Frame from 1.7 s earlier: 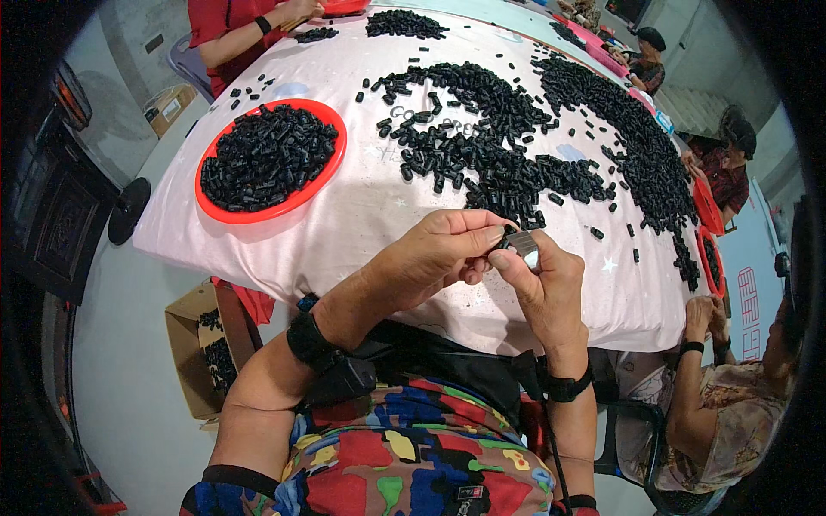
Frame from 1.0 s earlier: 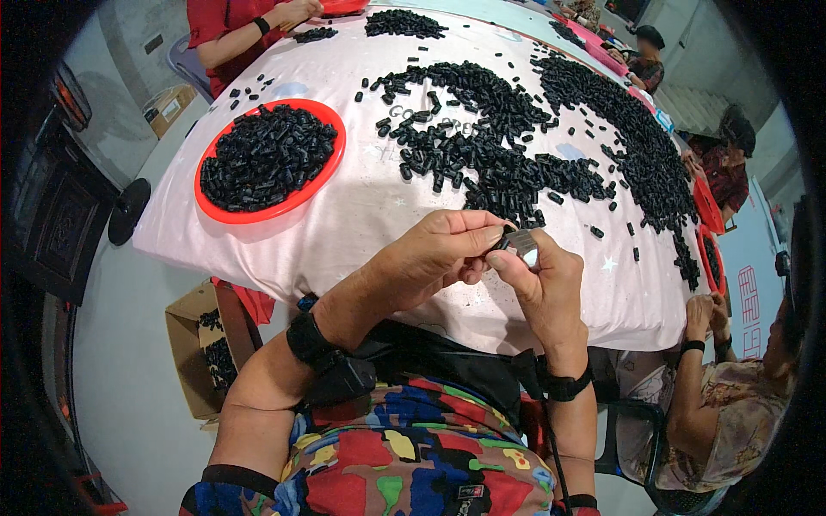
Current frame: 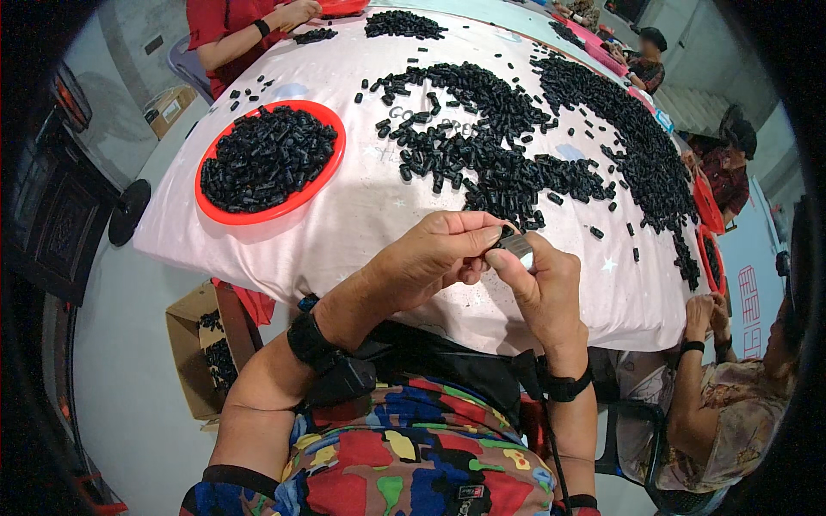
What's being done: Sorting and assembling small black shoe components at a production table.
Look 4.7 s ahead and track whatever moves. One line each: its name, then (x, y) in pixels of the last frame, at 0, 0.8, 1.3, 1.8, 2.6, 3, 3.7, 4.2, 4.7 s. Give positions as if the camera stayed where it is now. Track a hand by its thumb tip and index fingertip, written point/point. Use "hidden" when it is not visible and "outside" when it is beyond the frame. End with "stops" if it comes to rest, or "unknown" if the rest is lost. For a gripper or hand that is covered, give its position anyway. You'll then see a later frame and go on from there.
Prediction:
flat metal blade: (519, 248) (562, 250) (545, 245) (545, 242) (528, 242) (532, 246) (548, 253) stops
small black plastic component: (503, 235) (468, 193) hidden hidden hidden hidden hidden hidden hidden
small black plastic component: hidden hidden hidden hidden (476, 209) (495, 228) (512, 232) (516, 236) (514, 238)
left hand: (498, 228)/(513, 236) (463, 186)/(479, 190) (242, 132)/(242, 125) (440, 168)/(435, 165) (474, 196)/(493, 198) (492, 215)/(512, 220) (498, 215)/(510, 221) (499, 226)/(507, 227) (501, 228)/(514, 234)
right hand: (488, 257)/(510, 260) (531, 231)/(529, 236) (515, 235)/(516, 245) (515, 235)/(517, 246) (501, 238)/(502, 245) (498, 247)/(504, 247) (510, 245)/(520, 232) (517, 240)/(521, 226) (515, 244)/(513, 226)

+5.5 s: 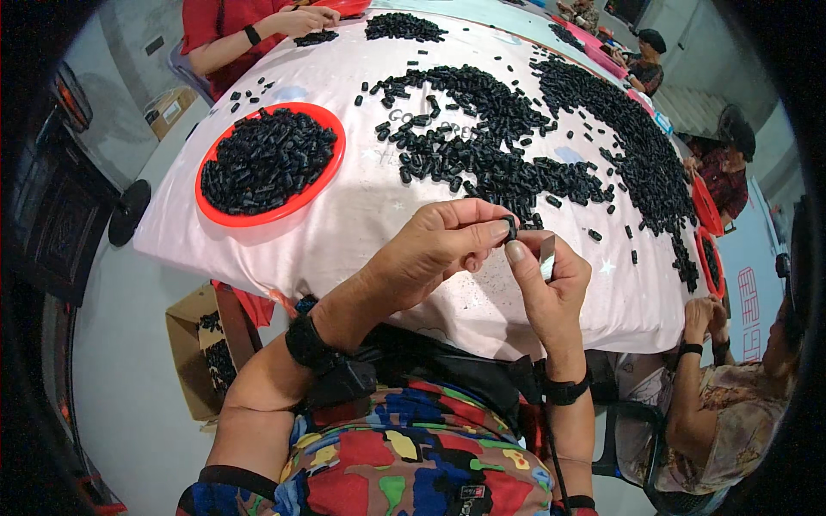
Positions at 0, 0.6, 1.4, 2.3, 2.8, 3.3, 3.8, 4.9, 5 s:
flat metal blade: (547, 255) (531, 250) (528, 253) (552, 265) (557, 259) (533, 250) stops
small black plastic component: (510, 230) (511, 242) (512, 242) (507, 250) (515, 231) (509, 241) stops
left hand: (499, 227)/(512, 225) (505, 233)/(523, 237) (505, 236)/(520, 240) (505, 239)/(521, 245) (500, 228)/(516, 223) (504, 233)/(521, 236) stops
right hand: (513, 248)/(513, 243) (495, 261)/(512, 258) (491, 263)/(516, 260) (519, 259)/(527, 235) (517, 246)/(525, 234) (496, 260)/(513, 256) stops

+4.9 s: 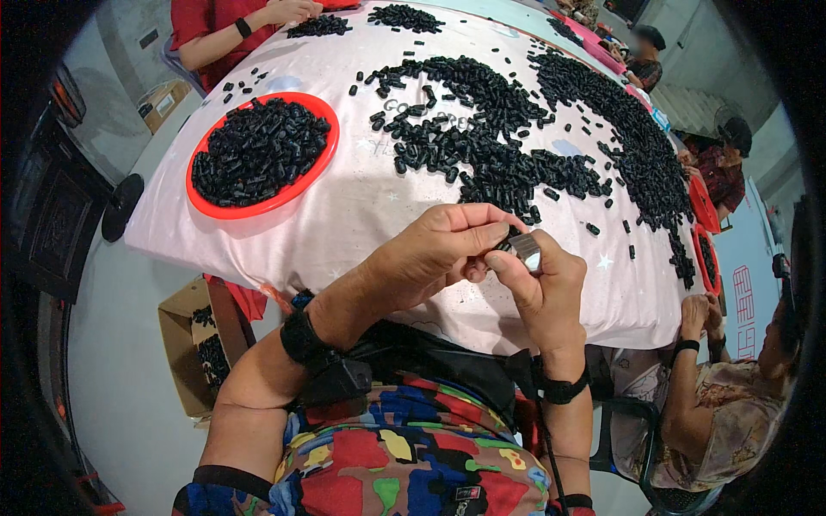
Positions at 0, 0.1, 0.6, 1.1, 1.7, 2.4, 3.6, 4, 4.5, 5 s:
flat metal blade: (527, 249) (526, 245) (539, 248) (559, 247) (540, 264) (528, 244) (531, 247) (524, 246) stops
left hand: (501, 225)/(519, 233) (499, 228)/(517, 233) (498, 224)/(516, 228) (498, 210)/(514, 212) (496, 220)/(515, 221) (501, 220)/(521, 227) (502, 224)/(519, 230) stops
right hand: (487, 258)/(506, 248) (490, 256)/(508, 250) (498, 251)/(514, 247) (518, 235)/(524, 223) (504, 251)/(519, 223) (494, 254)/(508, 250) (490, 256)/(514, 253) stops

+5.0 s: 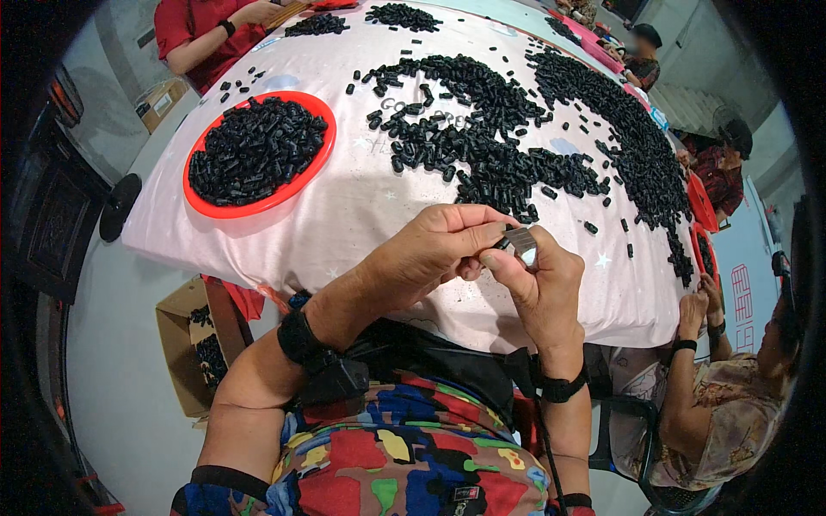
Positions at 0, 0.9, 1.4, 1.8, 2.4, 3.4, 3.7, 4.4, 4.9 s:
flat metal blade: (523, 244) (526, 249) (551, 258) (542, 251) (526, 241) (522, 244) (521, 245) (547, 251) (554, 255)
left hand: (504, 227)/(518, 233) (500, 227)/(517, 233) (491, 210)/(509, 213) (493, 218)/(510, 217) (500, 226)/(517, 231) (501, 229)/(515, 235) (502, 232)/(514, 236) (499, 227)/(517, 225) (497, 223)/(514, 220)
right hand: (484, 255)/(511, 253) (488, 253)/(510, 248) (512, 241)/(518, 226) (498, 248)/(510, 244) (489, 255)/(510, 250) (486, 256)/(511, 256) (484, 258)/(510, 258) (507, 244)/(516, 232) (519, 233)/(514, 225)

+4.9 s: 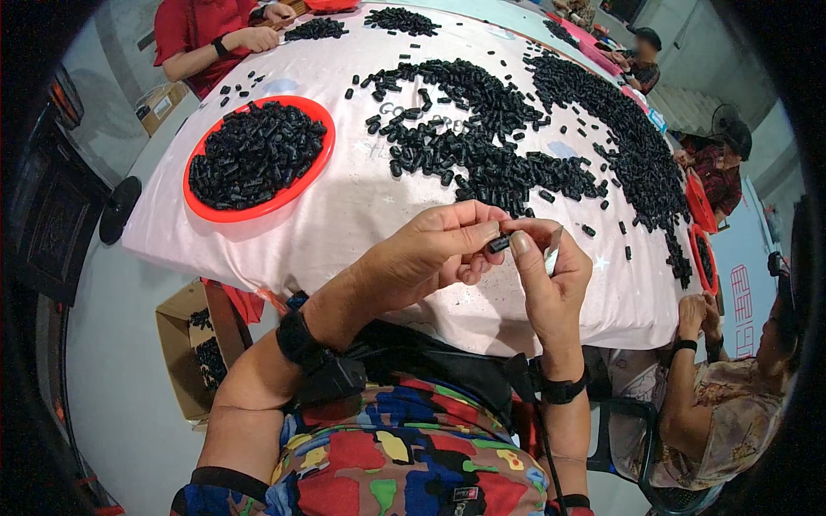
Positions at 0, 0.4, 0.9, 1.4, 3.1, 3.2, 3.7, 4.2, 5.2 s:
flat metal blade: (551, 258) (551, 252) (530, 275) (532, 250) (546, 253) (546, 253) (552, 251) (548, 251) (560, 248)
small black plastic component: (499, 244) (503, 225) (498, 225) (500, 236) (502, 240) (502, 240) (497, 248) (502, 243) (504, 249)
right hand: (516, 236)/(512, 228) (512, 241)/(513, 237) (507, 257)/(514, 227) (486, 260)/(508, 252) (501, 244)/(514, 233) (499, 247)/(511, 233) (516, 241)/(506, 227) (510, 244)/(504, 235) (516, 241)/(508, 230)

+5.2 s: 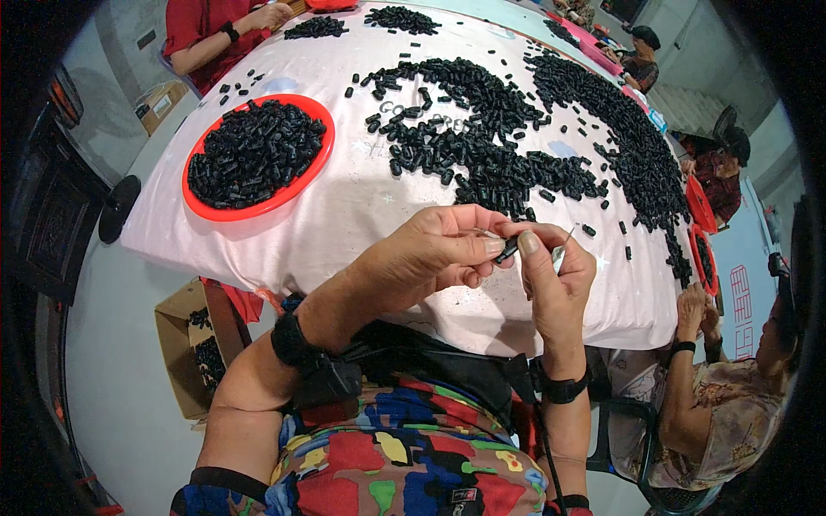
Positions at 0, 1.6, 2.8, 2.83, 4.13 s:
left hand: (497, 240)/(514, 231) (393, 137)/(394, 128) (494, 222)/(515, 221) (494, 223)/(516, 223) (504, 236)/(514, 247)

